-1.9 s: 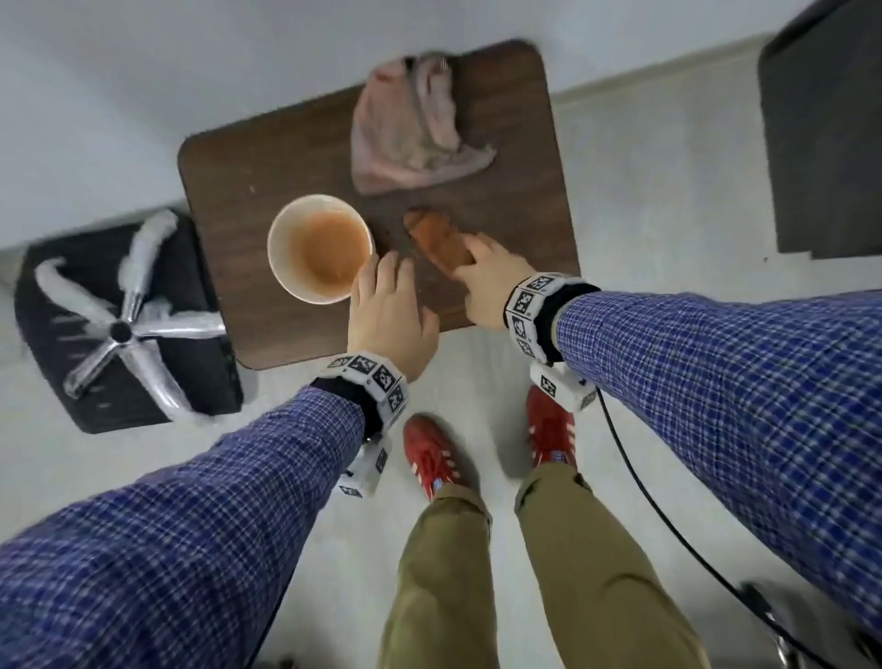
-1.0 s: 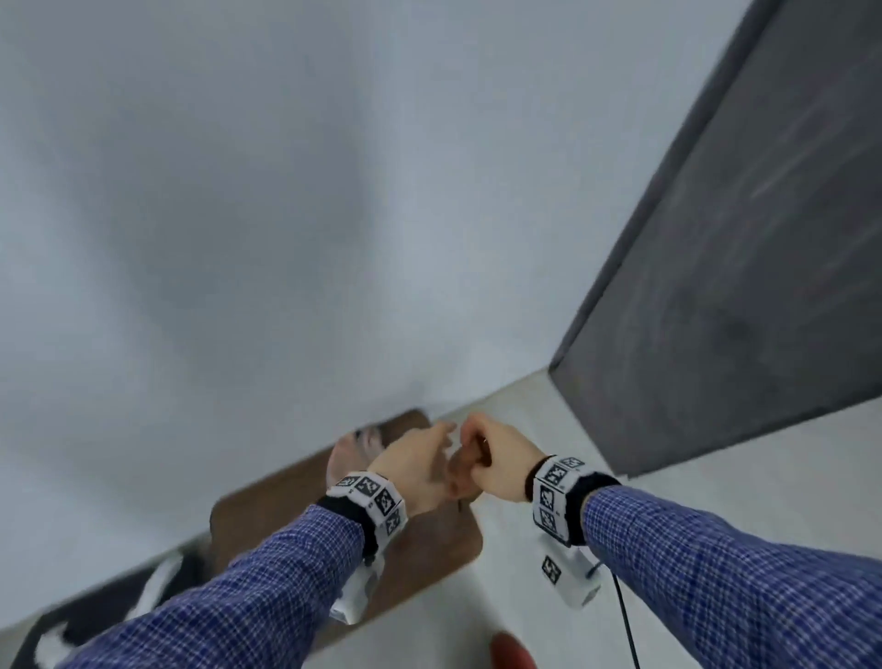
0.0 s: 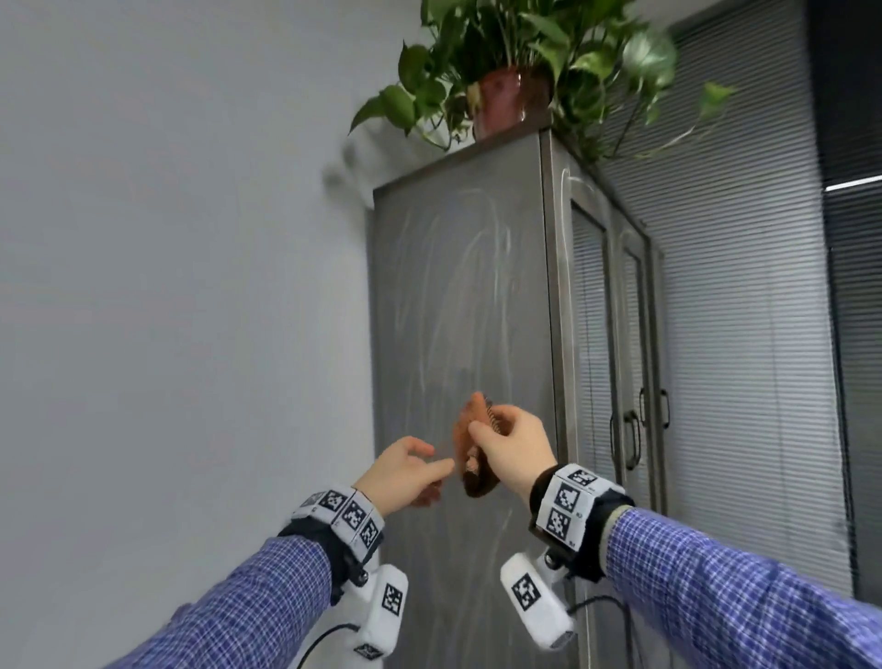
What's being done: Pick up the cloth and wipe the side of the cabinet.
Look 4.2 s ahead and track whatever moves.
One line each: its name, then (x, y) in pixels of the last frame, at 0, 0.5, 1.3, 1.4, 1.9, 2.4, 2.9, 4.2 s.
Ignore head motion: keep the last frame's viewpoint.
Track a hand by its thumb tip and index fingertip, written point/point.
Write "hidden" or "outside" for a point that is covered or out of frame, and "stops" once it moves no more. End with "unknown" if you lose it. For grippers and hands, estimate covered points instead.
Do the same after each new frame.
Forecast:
orange-brown cloth: (474, 444) (492, 300) (437, 296) (416, 382) (406, 247) (381, 436) (371, 375) (372, 271)
left hand: (449, 464)/(433, 456) (387, 388)/(365, 394) (375, 354)/(384, 368) (370, 355)/(381, 369) (354, 348)/(380, 366) (348, 348)/(382, 372) (344, 352)/(383, 371) (366, 296)/(386, 312)
right hand: (472, 424)/(474, 425) (501, 312)/(501, 306) (444, 313)/(441, 301) (430, 401)/(421, 391) (419, 272)/(410, 256) (389, 445)/(392, 442) (381, 376)/(383, 371) (400, 281)/(390, 272)

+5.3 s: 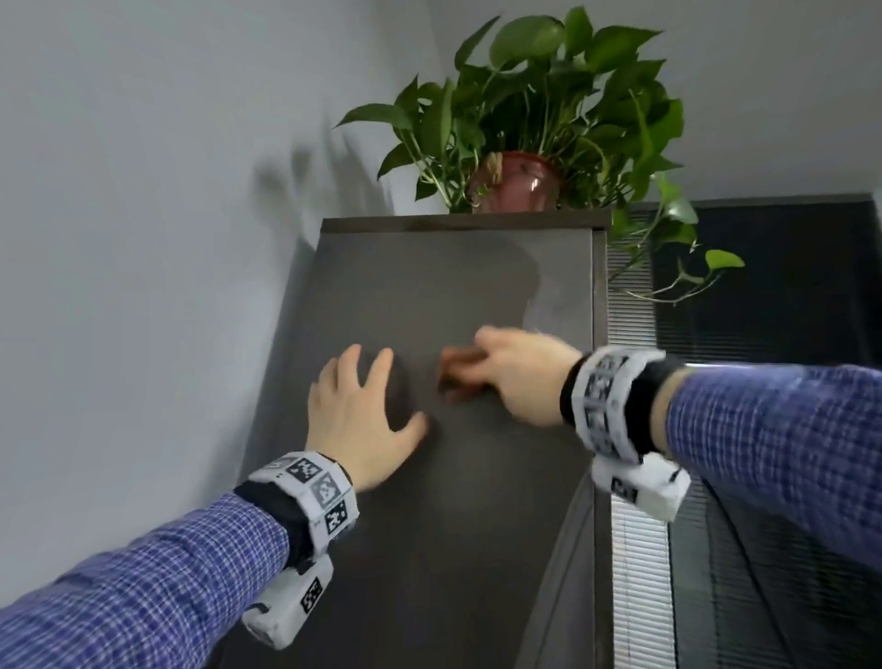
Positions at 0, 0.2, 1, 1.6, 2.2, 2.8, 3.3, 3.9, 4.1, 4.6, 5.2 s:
orange-brown cloth: (460, 372) (539, 243) (456, 394) outside outside outside outside outside outside outside outside
left hand: (427, 411)/(385, 352) (454, 425)/(406, 354) (451, 429)/(404, 357) (443, 439)/(402, 378) (378, 574)/(337, 514) outside outside outside outside outside outside
right hand: (492, 377)/(452, 368) (565, 268)/(529, 242) (493, 402)/(451, 390) outside outside outside outside outside outside outside outside

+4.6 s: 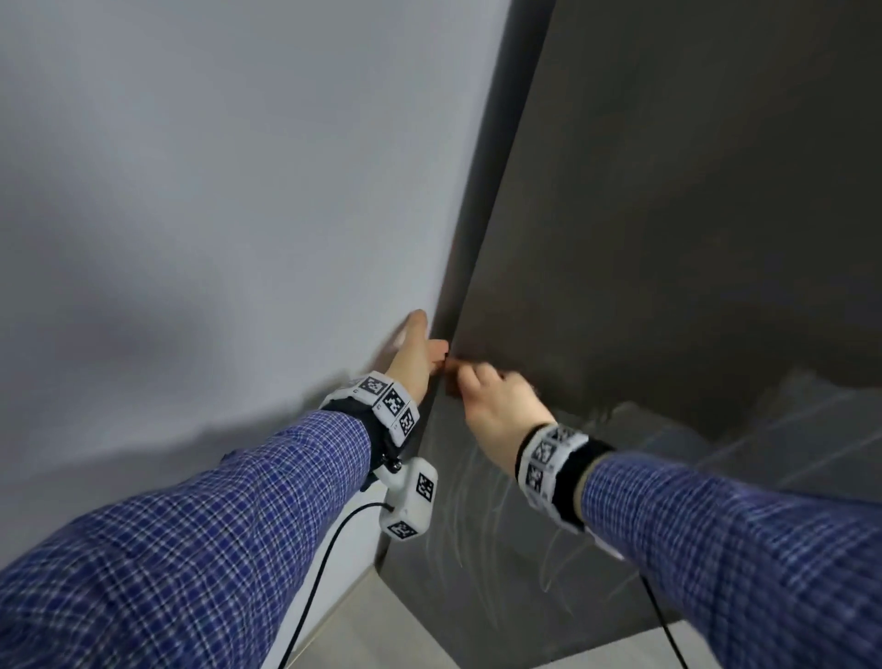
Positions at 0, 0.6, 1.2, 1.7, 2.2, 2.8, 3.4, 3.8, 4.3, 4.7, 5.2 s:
orange-brown cloth: (455, 375) (741, 40) (820, 356) (735, 525) (675, 293) (521, 375) (442, 411) (487, 550) (418, 472) (548, 590) (543, 605)
left hand: (421, 310)/(458, 346) (528, 128)/(495, 168) (664, 179)/(531, 225) (683, 235)/(546, 263) (466, 314)/(441, 325) (440, 340)/(431, 351) (405, 405)/(432, 425) (392, 455)/(402, 464) (392, 488)/(400, 492) (479, 508)/(450, 481) (500, 524)/(477, 480)
right hand: (480, 406)/(472, 387) (839, 107)/(762, 68) outside/(858, 386) (809, 619)/(763, 548) (715, 363)/(690, 324) (559, 419)/(539, 391) (473, 440)/(476, 432) (492, 567)/(492, 553) (429, 489)/(431, 479) (561, 602)/(556, 585) (550, 631)/(546, 610)

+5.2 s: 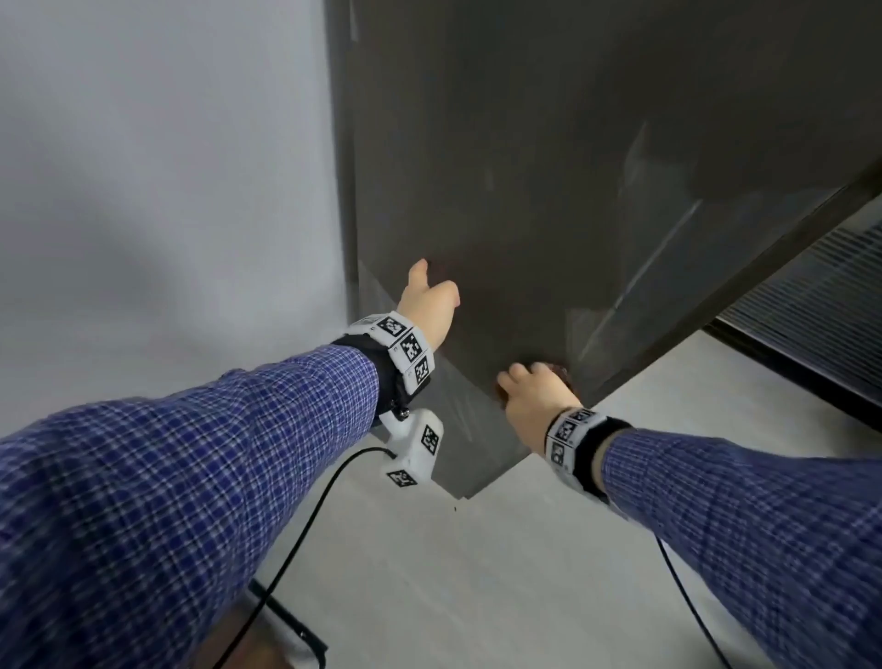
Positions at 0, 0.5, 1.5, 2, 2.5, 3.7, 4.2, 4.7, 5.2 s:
orange-brown cloth: (507, 389) (609, 175) (469, 426) (526, 404) (476, 368) (383, 327) (387, 430) (342, 338) (394, 402)
left hand: (449, 298)/(423, 261) (470, 320)/(422, 265) (355, 304)/(348, 296) (357, 323)/(349, 309) (366, 349)/(359, 332) (349, 358)/(356, 345) (340, 365)/(356, 366) (338, 379)/(348, 381) (355, 389)/(356, 383)
right hand: (514, 409)/(510, 395) (665, 233)/(627, 181) (494, 452)/(484, 434) (523, 429)/(508, 408) (479, 390)/(483, 363) (406, 352)/(408, 346) (385, 432)/(385, 422) (353, 341)/(348, 324) (416, 419)/(414, 414)

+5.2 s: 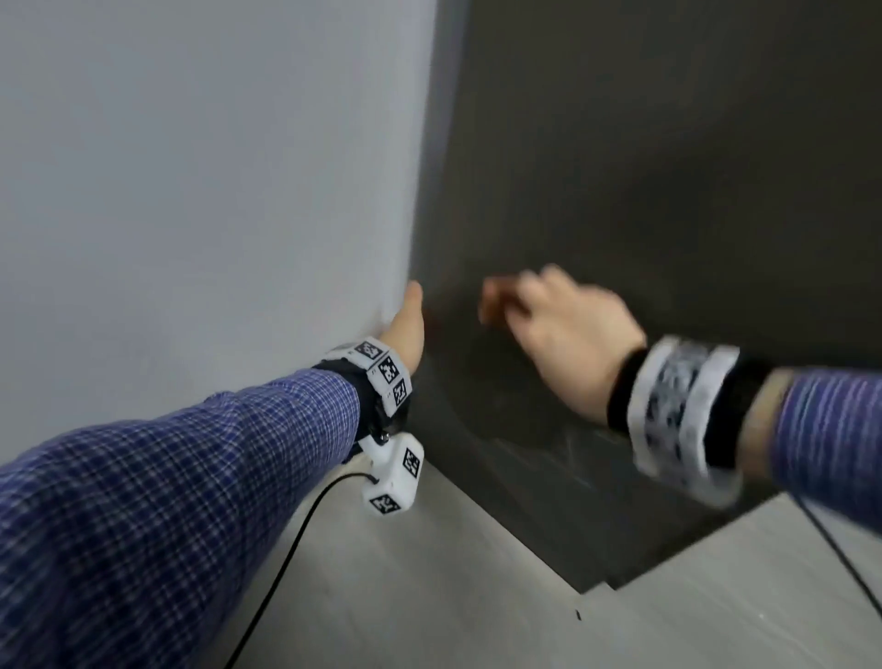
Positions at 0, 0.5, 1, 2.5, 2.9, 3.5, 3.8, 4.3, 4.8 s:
orange-brown cloth: (498, 298) (577, 517) (604, 516) (532, 530) (489, 458) (488, 493) (446, 448) (440, 425) (547, 441)
left hand: (417, 269)/(408, 314) (459, 311)/(447, 322) (492, 336)/(463, 348) (423, 301)/(438, 306) (423, 298)/(432, 321) (414, 298)/(428, 319) (423, 203)/(428, 228) (412, 251)/(445, 284) (415, 274)/(421, 301)
right hand: (544, 338)/(539, 330) (629, 583)/(623, 557) (649, 568)/(649, 562) (506, 528)/(507, 513) (476, 444)/(476, 444) (463, 465)/(468, 474) (435, 440)/(436, 434) (446, 417)/(431, 417) (558, 454)/(541, 432)

